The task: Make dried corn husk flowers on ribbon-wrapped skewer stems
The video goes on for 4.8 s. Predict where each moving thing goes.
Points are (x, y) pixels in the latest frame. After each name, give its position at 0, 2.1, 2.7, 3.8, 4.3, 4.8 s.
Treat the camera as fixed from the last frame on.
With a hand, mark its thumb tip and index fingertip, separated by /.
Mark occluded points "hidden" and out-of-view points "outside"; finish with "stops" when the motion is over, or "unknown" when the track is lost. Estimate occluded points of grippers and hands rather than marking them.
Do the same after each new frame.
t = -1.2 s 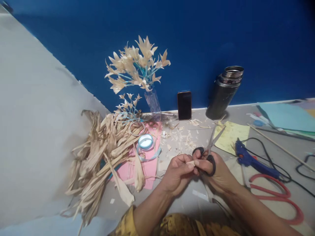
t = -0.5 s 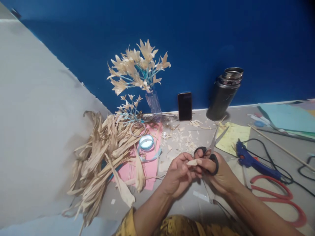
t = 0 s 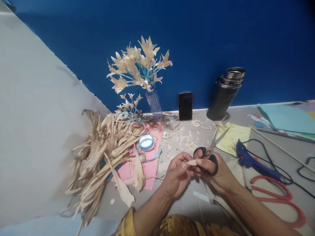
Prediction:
black-handled scissors: (211, 150) (238, 137) (212, 143) hidden (191, 171) (188, 171)
flat corn husk piece: hidden (177, 166) (174, 159) (167, 150) (173, 151) (171, 158)
left hand: (190, 165)/(192, 164) (166, 169)/(170, 171) (165, 166)/(166, 166) (164, 154)/(165, 156) (169, 156)/(169, 159) (160, 156)/(167, 159)
right hand: (195, 160)/(198, 160) (219, 142)/(219, 143) (200, 151)/(202, 150) unknown

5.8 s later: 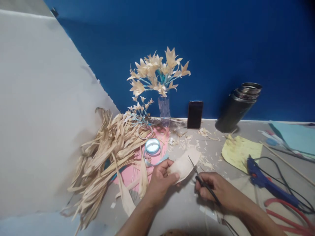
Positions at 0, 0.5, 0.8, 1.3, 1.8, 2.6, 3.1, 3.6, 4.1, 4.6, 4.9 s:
black-handled scissors: (200, 178) (201, 181) (200, 180) (197, 179) (207, 169) (211, 162) (210, 164) (201, 174) (200, 175) (199, 174) (200, 177)
flat corn husk piece: (184, 165) (182, 166) (181, 165) (182, 169) (178, 187) (198, 170) (194, 167) (187, 158) (187, 158) (187, 160) (185, 157)
left hand: (182, 174)/(177, 171) (176, 174)/(174, 171) (175, 173)/(174, 171) (176, 178)/(176, 174) (173, 181)/(174, 182) (191, 176)/(198, 182) (198, 167)/(190, 169) (190, 158)/(181, 163) (190, 158)/(181, 164) (190, 159)/(182, 166) (188, 156)/(180, 162)
right hand: (195, 191)/(200, 194) (199, 195)/(207, 195) (197, 193)/(212, 193) (196, 194)/(208, 195) (199, 173)/(210, 182) (203, 167)/(202, 171) (200, 173)/(201, 174) (195, 182)/(200, 192) (195, 182)/(202, 194) (193, 183)/(206, 197) (200, 184)/(198, 197)

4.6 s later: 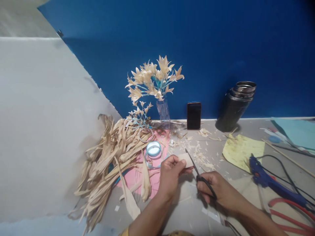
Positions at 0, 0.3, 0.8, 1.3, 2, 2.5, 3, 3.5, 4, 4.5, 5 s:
black-handled scissors: (199, 175) (199, 178) (197, 178) (196, 177) (210, 161) (216, 158) (217, 159) (220, 157) (215, 158) (212, 164) (211, 165)
flat corn husk piece: (185, 161) (183, 158) (183, 160) (183, 160) (191, 162) (196, 164) (199, 168) (198, 166) (197, 164) (201, 169) (202, 173)
left hand: (188, 160)/(181, 167) (185, 157)/(179, 163) (189, 159)/(183, 165) (188, 159)/(183, 165) (186, 164)/(187, 166) (192, 165)/(191, 170) (199, 168)/(199, 177) (189, 160)/(186, 162) (192, 162)/(192, 165) (201, 170)/(200, 171) (204, 176)/(199, 173)
right hand: (192, 183)/(207, 198) (198, 184)/(198, 198) (191, 188)/(201, 198) (190, 188)/(204, 199) (201, 167)/(211, 181) (203, 167)/(203, 162) (204, 162)/(207, 165) (205, 162)/(209, 165) (201, 166)/(204, 159) (202, 169)/(204, 166) (205, 174)/(206, 171)

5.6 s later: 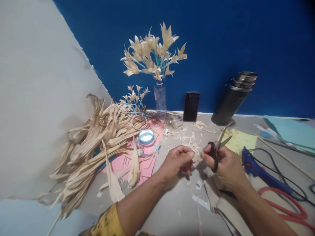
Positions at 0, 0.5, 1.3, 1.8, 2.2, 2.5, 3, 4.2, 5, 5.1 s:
black-handled scissors: (217, 148) (215, 146) (217, 147) (216, 146) (208, 154) (216, 148) (219, 147) (214, 152) (217, 149) (228, 145)
flat corn husk piece: (197, 157) (194, 155) (193, 155) (196, 157) (190, 161) (196, 157) (199, 157) (198, 166) (201, 168) (196, 161)
left hand: (194, 153)/(192, 155) (195, 156)/(187, 157) (195, 155)/(189, 159) (197, 157)/(190, 161) (195, 166)/(190, 165) (192, 165)/(191, 162) (189, 163)/(189, 161) (202, 164)/(194, 167) (199, 164)/(191, 168) (196, 161)/(189, 165)
right hand: (204, 155)/(206, 153) (199, 156)/(200, 151) (204, 154)/(203, 153) (202, 155)/(201, 153) (193, 161)/(198, 160) (199, 155)/(203, 157) (201, 156)/(205, 159) (196, 164)/(199, 159) (209, 160)/(209, 160) (212, 157)/(215, 160)

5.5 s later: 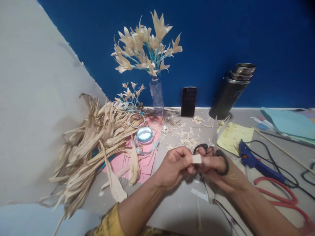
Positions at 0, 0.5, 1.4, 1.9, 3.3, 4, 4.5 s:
left hand: (194, 156)/(188, 162) (192, 155)/(189, 161) (191, 164)/(191, 162) (184, 149)/(186, 153) (191, 161)/(187, 165) (196, 162)/(191, 166) (197, 159)/(192, 162)
right hand: (202, 159)/(202, 157) (203, 156)/(203, 155) (192, 157)/(197, 155) (197, 153)/(200, 152) (199, 155)/(200, 158) (201, 157)/(201, 156) (198, 158)/(199, 157)

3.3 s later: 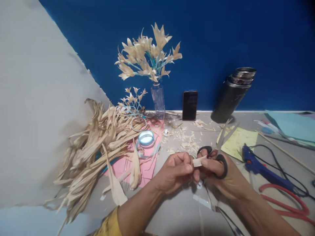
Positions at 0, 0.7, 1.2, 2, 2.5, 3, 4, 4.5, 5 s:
black-handled scissors: (218, 150) (213, 151) (215, 150) (196, 158) (192, 166) (189, 165) (186, 167) (186, 168) (187, 169)
flat corn husk piece: (199, 162) (196, 167) (197, 163) (183, 152) (173, 152) (186, 161) (171, 152) stops
left hand: (191, 166)/(188, 170) (196, 166)/(192, 170) (197, 164)/(193, 166) (180, 152)/(177, 154) (169, 151)/(169, 153) (182, 161)/(179, 161) (168, 151)/(166, 152) stops
right hand: (199, 160)/(200, 163) (201, 161)/(201, 161) (198, 162)/(199, 161) (188, 168)/(189, 171) (185, 180)/(187, 183) (181, 181)/(184, 181) (186, 187)/(190, 189) (184, 187)/(194, 190) (185, 187)/(197, 191)

